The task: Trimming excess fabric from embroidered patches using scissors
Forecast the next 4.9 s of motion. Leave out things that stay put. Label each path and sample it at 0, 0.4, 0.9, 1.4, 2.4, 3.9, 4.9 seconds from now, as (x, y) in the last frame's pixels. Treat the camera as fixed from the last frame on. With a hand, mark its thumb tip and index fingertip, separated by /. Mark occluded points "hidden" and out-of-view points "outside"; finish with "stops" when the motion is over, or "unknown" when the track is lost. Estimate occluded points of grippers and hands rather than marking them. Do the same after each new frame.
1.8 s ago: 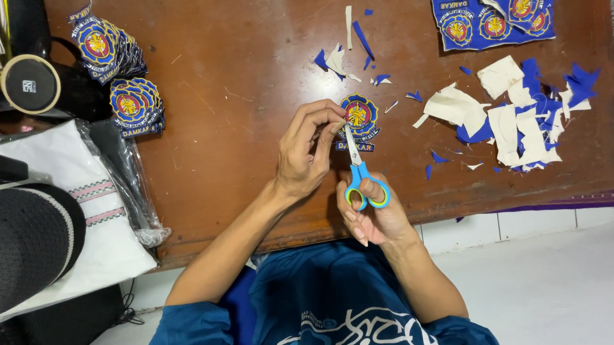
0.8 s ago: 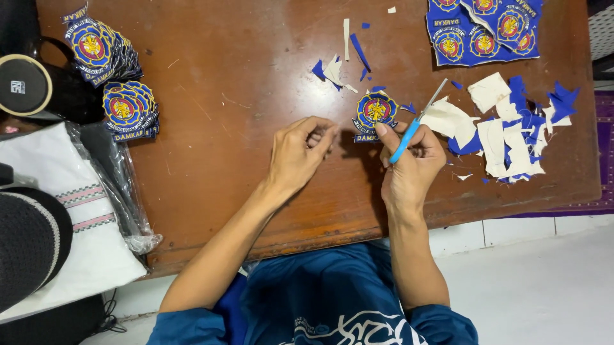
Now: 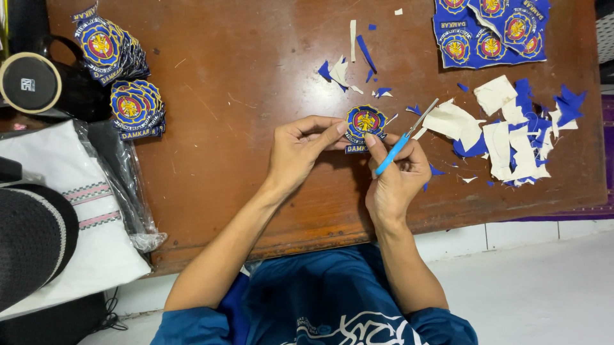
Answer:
blue-handled scissors: (404, 139) (401, 140) (403, 138) (408, 140) (408, 140) (371, 184) (368, 182)
embroidered DAMKAR patch: (366, 127) (363, 130) (365, 127) (369, 128) (347, 131) (323, 154) (322, 152)
left hand: (348, 126)/(347, 121) (345, 127)/(344, 124) (340, 121)/(341, 118) (339, 127)/(343, 119) (340, 129)/(341, 114) (336, 149)/(330, 114) (333, 147)/(329, 116)
right hand: (368, 134)/(384, 159) (367, 136)/(382, 160) (367, 134)/(383, 159) (372, 134)/(386, 153) (371, 141)/(388, 157) (359, 224)/(384, 207) (357, 223)/(383, 206)

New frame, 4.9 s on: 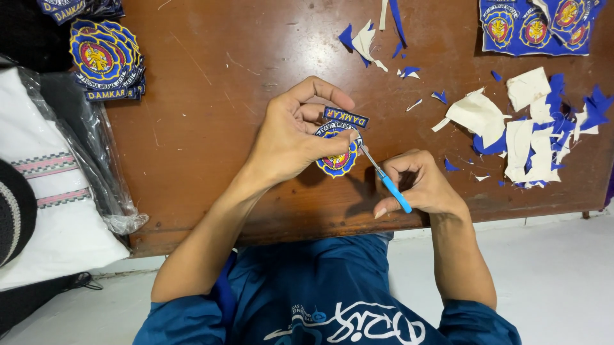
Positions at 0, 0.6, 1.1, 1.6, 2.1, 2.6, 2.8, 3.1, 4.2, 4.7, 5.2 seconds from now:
embroidered DAMKAR patch: (340, 142) (344, 131) (348, 137) (351, 144) (350, 144) (352, 144) (352, 144) (352, 145) (346, 145) stops
left hand: (354, 137)/(352, 98) (363, 122)/(353, 88) (365, 122)/(352, 100) (365, 135)/(351, 106) (364, 133)/(347, 107) (366, 134)/(347, 108) (365, 133)/(348, 110) (365, 135)/(347, 110) (361, 134)/(345, 108) stops
right hand: (367, 221)/(395, 204) (357, 220)/(382, 207) (348, 207)/(371, 199) (349, 208)/(369, 198) (349, 201)/(374, 195) (347, 204)/(373, 196) (349, 205)/(375, 197) (347, 203)/(375, 198) (347, 200)/(377, 198) (347, 201)/(378, 199) (351, 210)/(381, 201)

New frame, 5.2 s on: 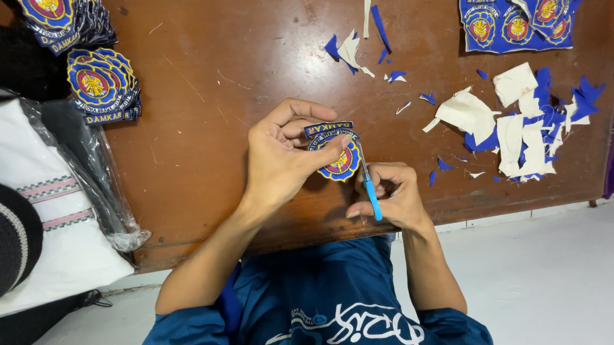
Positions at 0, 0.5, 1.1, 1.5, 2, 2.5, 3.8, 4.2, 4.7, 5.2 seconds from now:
blue-handled scissors: (367, 179) (380, 183) (370, 179) (369, 179) stops
embroidered DAMKAR patch: (335, 150) (330, 140) (327, 138) (326, 137) (325, 137) (326, 136) (328, 136) (329, 136) (330, 140) (334, 146)
right hand: (347, 214)/(377, 204) (365, 224)/(393, 210) (355, 223)/(385, 208) (355, 219)/(383, 206) (353, 219)/(380, 205) (353, 218)/(379, 205) (353, 215)/(379, 204) (353, 215)/(380, 205) (347, 213)/(377, 203) (347, 207)/(374, 197)

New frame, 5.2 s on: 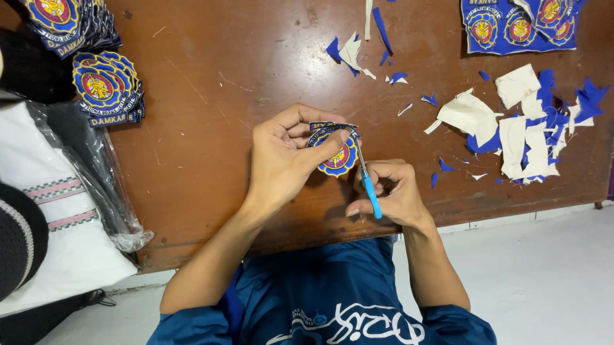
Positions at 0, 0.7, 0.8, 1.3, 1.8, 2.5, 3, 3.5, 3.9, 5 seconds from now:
blue-handled scissors: (366, 177) (366, 177) (366, 177) (366, 176) (418, 129) (419, 125) (376, 157) (369, 173) stops
embroidered DAMKAR patch: (335, 149) (335, 149) (335, 149) (334, 146) (341, 146) (333, 138) (337, 143) (355, 157) (354, 157) (349, 154)
left hand: (347, 136)/(341, 116) (346, 135)/(340, 118) (346, 135)/(341, 118) (348, 132)/(342, 115) (348, 134)/(344, 117) (345, 126)/(335, 108) (344, 129)/(332, 110) (359, 135)/(354, 118) (357, 137)/(351, 120) (353, 132)/(347, 113)
right hand: (348, 209)/(375, 199) (349, 208)/(377, 199) (348, 208)/(378, 199) (345, 209)/(376, 204) (371, 139)/(379, 131) (378, 132)/(414, 148) (350, 186)/(372, 184) (339, 193)/(348, 166) (343, 194)/(350, 166) (337, 194)/(357, 180)

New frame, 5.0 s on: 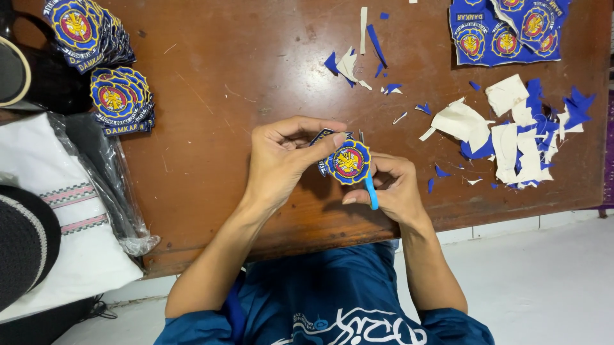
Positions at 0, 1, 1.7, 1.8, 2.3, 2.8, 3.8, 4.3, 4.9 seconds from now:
embroidered DAMKAR patch: (345, 158) (326, 141) stops
left hand: (349, 137)/(343, 120) (341, 139)/(334, 127) stops
right hand: (335, 198)/(355, 185) (352, 198)/(382, 193) (345, 206)/(368, 195) (345, 207)/(369, 195) (343, 208)/(370, 197) (341, 206)/(367, 196) stops

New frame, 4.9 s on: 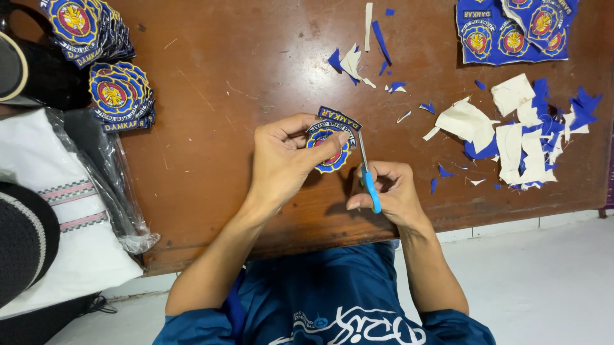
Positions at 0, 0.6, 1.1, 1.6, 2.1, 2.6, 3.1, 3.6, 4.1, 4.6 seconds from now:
blue-handled scissors: (366, 172) (402, 148) (398, 124) (404, 124) (411, 124) (418, 126) (415, 126) (387, 166) (371, 174) (371, 173)
embroidered DAMKAR patch: (331, 139) (332, 132) (336, 136) (338, 129) (345, 120) (363, 116) (351, 131) (345, 128) stops
left hand: (346, 138)/(339, 127) (344, 144)/(341, 128) (354, 161)/(350, 135) (359, 153)/(350, 132) (360, 162)/(349, 123) (372, 141)/(373, 129) (365, 145)/(364, 138) (352, 136)/(350, 126) stops
right hand: (343, 202)/(370, 196) (365, 166)/(380, 157) (358, 135)/(378, 146) (362, 134)/(384, 147) (368, 129)/(391, 146) (375, 127)/(385, 126) (374, 135)/(381, 132) (369, 201)/(378, 196) (359, 208)/(371, 206) (360, 207)/(371, 204)

